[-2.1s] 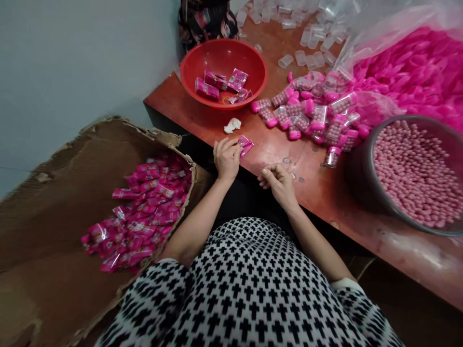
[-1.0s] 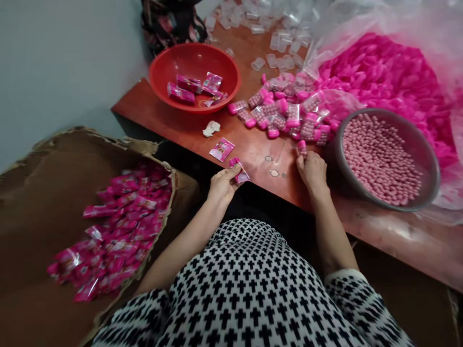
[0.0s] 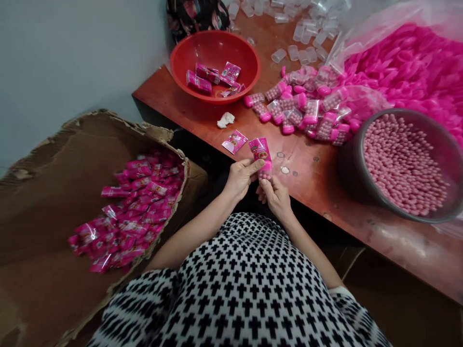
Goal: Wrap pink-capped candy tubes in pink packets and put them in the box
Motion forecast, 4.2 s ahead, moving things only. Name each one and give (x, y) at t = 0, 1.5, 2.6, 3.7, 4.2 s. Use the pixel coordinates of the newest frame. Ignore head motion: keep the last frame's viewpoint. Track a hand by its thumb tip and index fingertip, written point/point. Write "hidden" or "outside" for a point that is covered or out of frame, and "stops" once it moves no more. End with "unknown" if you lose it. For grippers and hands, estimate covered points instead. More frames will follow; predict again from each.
pink packet: (235, 142) (235, 142) (235, 142) (266, 152) (263, 162)
left hand: (267, 161)/(263, 164) (215, 153)/(218, 146) (247, 137)/(243, 129) (259, 159)/(260, 150) (265, 163)/(261, 165)
right hand: (262, 180)/(260, 184) (254, 172)/(255, 178) (265, 164)/(266, 171) (269, 152)/(275, 148) (305, 138)/(309, 139)

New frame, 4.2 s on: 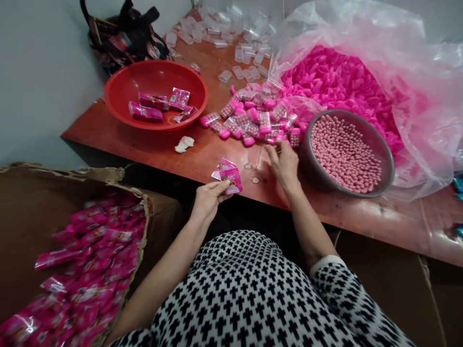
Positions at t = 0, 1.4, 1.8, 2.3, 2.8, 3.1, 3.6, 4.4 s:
pink packet: (231, 179) (220, 175) (225, 174) (213, 182) hidden hidden hidden hidden
pink-capped candy tube: (279, 146) (237, 187) (237, 186) (224, 189) hidden hidden hidden hidden
pink packet: hidden hidden hidden hidden (221, 173) (225, 169) (229, 179) (211, 180)
left hand: (232, 181)/(230, 183) (233, 180)/(231, 180) (237, 183)/(236, 188) (227, 189)/(228, 195) (205, 185)/(202, 172) (223, 172)/(224, 170) (227, 181)/(226, 179) (210, 176)/(210, 179)
right hand: (264, 149)/(269, 148) (233, 194)/(237, 193) (232, 195)/(235, 196) (231, 195)/(234, 190) (235, 187)/(238, 191) (237, 183)/(238, 188) (230, 179)/(233, 168) (270, 158)/(275, 159)

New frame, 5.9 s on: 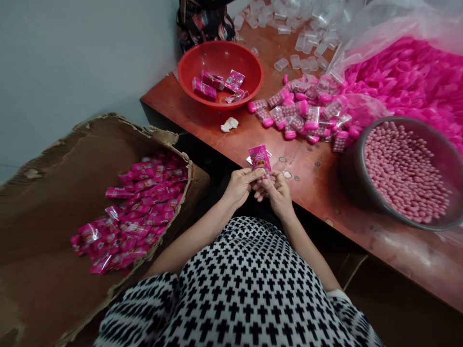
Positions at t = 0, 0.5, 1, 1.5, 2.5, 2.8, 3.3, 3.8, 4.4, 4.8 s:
pink packet: (260, 160) (168, 161) hidden hidden hidden hidden hidden hidden hidden hidden
pink-capped candy tube: (263, 174) (176, 160) hidden hidden hidden hidden hidden hidden hidden hidden
pink packet: hidden (260, 157) (262, 156) (263, 160) (248, 160) (247, 157) (252, 160) (263, 154) (259, 155) (183, 150)
pink-capped candy tube: hidden hidden hidden hidden hidden (296, 157) (266, 177) (269, 174) (264, 173) (192, 156)
left hand: (266, 170)/(263, 177) (176, 168)/(204, 158) (258, 158)/(259, 155) (259, 158)/(258, 160) (243, 161)/(244, 159) (247, 156)/(245, 157) (256, 155)/(256, 163) (272, 165)/(267, 166) (267, 166)/(265, 171) (187, 162)/(211, 160)
right hand: (266, 180)/(268, 177) (257, 172)/(259, 172) (270, 167)/(271, 172) (265, 157)/(273, 150) (313, 126)/(306, 117) (296, 155)/(290, 160) (266, 179)/(266, 187) (265, 177)/(265, 182) (269, 180)/(270, 175) (263, 174)/(264, 175)

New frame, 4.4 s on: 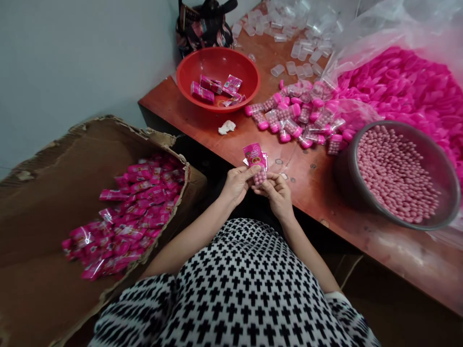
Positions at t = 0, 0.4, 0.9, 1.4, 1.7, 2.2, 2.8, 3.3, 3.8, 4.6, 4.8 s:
pink packet: (254, 156) (178, 151) hidden hidden hidden hidden hidden hidden hidden hidden hidden
pink-capped candy tube: (259, 174) (187, 158) hidden hidden hidden hidden hidden hidden hidden hidden hidden
pink packet: hidden (256, 159) (258, 157) (258, 160) (254, 166) (244, 164) (252, 165) (254, 161) (261, 159) stops
pink-capped candy tube: hidden hidden hidden hidden hidden (291, 155) (265, 178) (265, 177) (267, 176) (265, 177) (262, 178)
left hand: (262, 167)/(260, 172) (182, 164)/(206, 161) (259, 163)/(261, 160) (257, 163)/(256, 163) (257, 167)/(254, 171) (245, 158)/(244, 162) (251, 158)/(251, 163) (261, 163)/(257, 168) (269, 168)/(268, 173) (267, 173)/(268, 178) (266, 176)/(266, 180)
right hand: (264, 181)/(265, 176) (258, 175)/(259, 176) (273, 168)/(272, 174) (260, 160)/(266, 152) (284, 129)/(285, 129) (292, 155)/(296, 146) (265, 185)/(273, 178) (262, 183)/(272, 178) (265, 181)/(272, 177) (263, 183)/(271, 180) (264, 184)/(268, 182)

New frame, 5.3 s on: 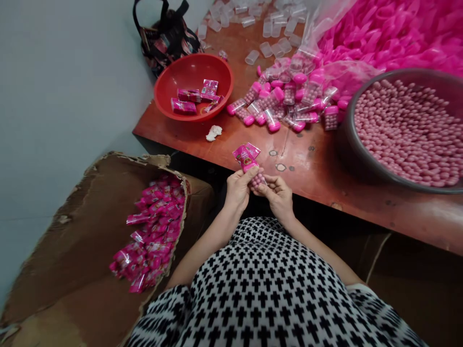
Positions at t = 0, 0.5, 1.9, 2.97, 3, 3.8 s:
pink packet: (245, 157) (242, 166) (120, 193) hidden hidden hidden
pink-capped candy tube: (255, 175) (251, 181) (132, 193) hidden hidden hidden
left hand: (260, 168)/(259, 171) (261, 173)/(263, 174) (148, 197)/(173, 179) (249, 159)/(251, 156) stops
right hand: (259, 187)/(263, 180) (256, 193)/(261, 184) (236, 187)/(245, 183) (260, 174)/(265, 179) (260, 174)/(265, 179) (256, 154)/(259, 153)

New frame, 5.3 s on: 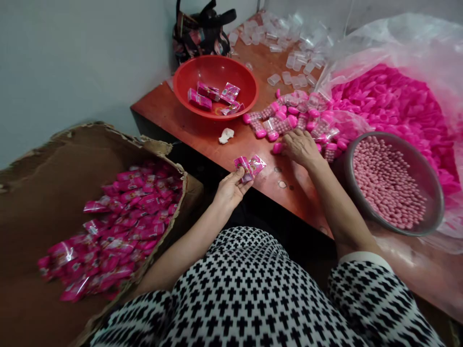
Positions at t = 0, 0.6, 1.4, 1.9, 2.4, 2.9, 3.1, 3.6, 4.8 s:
pink packet: (245, 169) (246, 173) (266, 169) (273, 170) (275, 181) (265, 174) (267, 167) (265, 168) (267, 176)
pink-capped candy tube: (283, 147) (260, 189) (264, 187) (265, 186) (260, 198) (257, 191) (261, 185) (261, 186) (261, 190)
left hand: (243, 167)/(242, 171) (247, 163)/(250, 170) (266, 173)/(262, 172) (270, 178)/(266, 183) (269, 189)/(266, 195) (261, 179)/(261, 186) (258, 170)/(263, 178) (266, 177)/(264, 181) (259, 181)/(262, 187)
right hand: (284, 146)/(283, 142) (260, 191)/(263, 189) (263, 189)/(266, 187) (266, 187)/(268, 187) (281, 173)/(276, 169) (277, 174)/(275, 171) (264, 193)/(263, 189) (264, 193)/(264, 191) (265, 197)/(266, 194)

